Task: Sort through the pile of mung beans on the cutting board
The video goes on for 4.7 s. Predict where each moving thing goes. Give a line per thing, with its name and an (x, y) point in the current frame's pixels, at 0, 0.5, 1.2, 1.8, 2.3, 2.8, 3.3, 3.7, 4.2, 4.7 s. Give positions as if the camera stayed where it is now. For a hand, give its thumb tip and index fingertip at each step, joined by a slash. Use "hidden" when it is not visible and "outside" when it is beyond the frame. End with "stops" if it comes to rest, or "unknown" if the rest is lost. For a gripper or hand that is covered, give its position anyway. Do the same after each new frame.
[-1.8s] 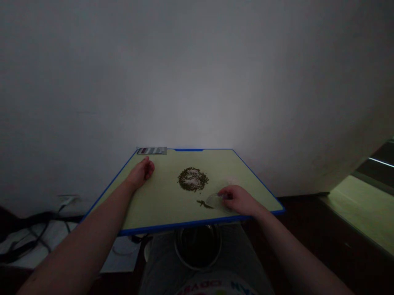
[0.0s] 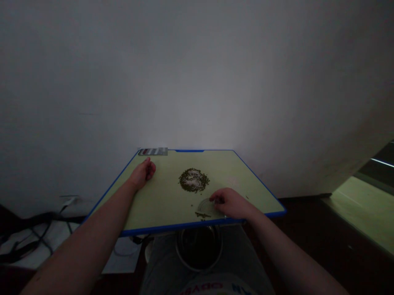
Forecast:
clear round plastic lid: (207, 208) (212, 213) (201, 194) (198, 208) (205, 212) (188, 208) (197, 214) (210, 215) (221, 186) (214, 183)
small cluster of mung beans: (202, 215) (198, 217) (198, 217) (197, 218) (197, 221) (196, 222) hidden hidden hidden hidden
right hand: (218, 207)/(210, 202) (224, 211)/(216, 206) (212, 194)/(203, 190) (207, 203)/(198, 201) (217, 210)/(207, 205) (200, 203)/(191, 202) (207, 210)/(198, 207) (220, 214)/(212, 210) (227, 191)/(225, 184) (219, 187)/(216, 180)

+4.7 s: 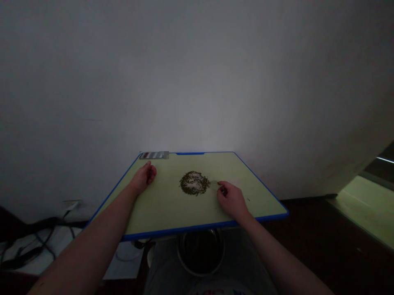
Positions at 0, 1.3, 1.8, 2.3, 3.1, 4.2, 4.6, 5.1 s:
clear round plastic lid: (215, 186) (216, 188) (215, 187) (214, 187) (217, 185) (216, 188) (220, 188) (225, 187)
left hand: (150, 161)/(154, 172) (150, 161)/(154, 172) (152, 162)/(155, 171) (158, 162)/(159, 158) (159, 167)/(158, 169) (159, 166)/(157, 172) stops
right hand: (220, 190)/(217, 183) (221, 191)/(218, 184) (221, 191)/(217, 184) (221, 191)/(217, 184) (224, 190)/(220, 180) (223, 192)/(218, 187) (226, 193)/(221, 188) (230, 191)/(226, 186)

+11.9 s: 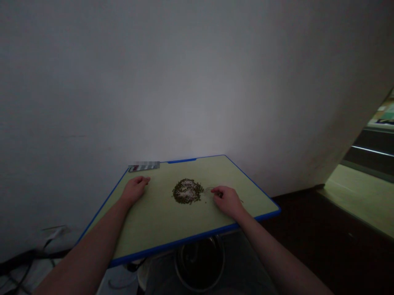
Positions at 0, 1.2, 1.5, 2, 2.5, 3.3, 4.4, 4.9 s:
clear round plastic lid: (209, 194) (212, 185) (211, 187) (209, 188) (209, 191) (208, 191) (209, 192) (210, 186)
right hand: (217, 196)/(211, 191) (218, 187)/(214, 179) (217, 190)/(214, 181) (217, 190)/(211, 182) (218, 191)/(211, 184) (216, 193)/(209, 185) (216, 193)/(209, 187) (218, 187)/(211, 180)

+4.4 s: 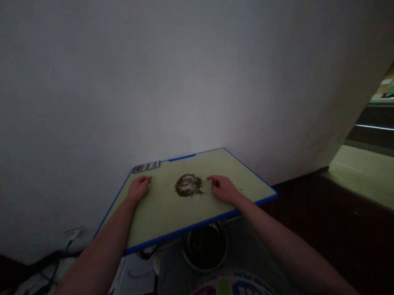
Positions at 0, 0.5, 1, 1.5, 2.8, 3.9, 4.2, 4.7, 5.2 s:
left hand: (152, 178)/(151, 185) (153, 181)/(151, 187) (151, 185)/(149, 190) (153, 188)/(150, 193) stops

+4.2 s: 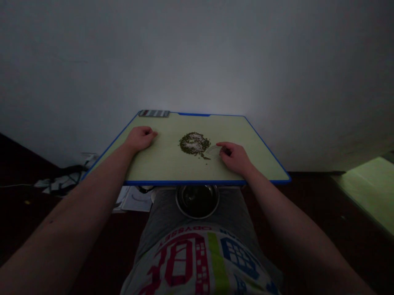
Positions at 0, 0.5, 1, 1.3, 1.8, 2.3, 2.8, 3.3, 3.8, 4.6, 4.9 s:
clear round plastic lid: (214, 151) (216, 148) (217, 147) (216, 147) (215, 148) (222, 146) (218, 146) (221, 145) (222, 145) (218, 146) (217, 146)
right hand: (222, 153)/(216, 146) (223, 151)/(218, 143) (226, 150)/(222, 141) (223, 151)/(219, 142) (222, 152)/(218, 142) (228, 148)/(225, 140) (226, 147)/(220, 139) (228, 146)/(225, 139) (228, 147)/(225, 138) (226, 148)/(221, 141) (225, 148)/(220, 140)

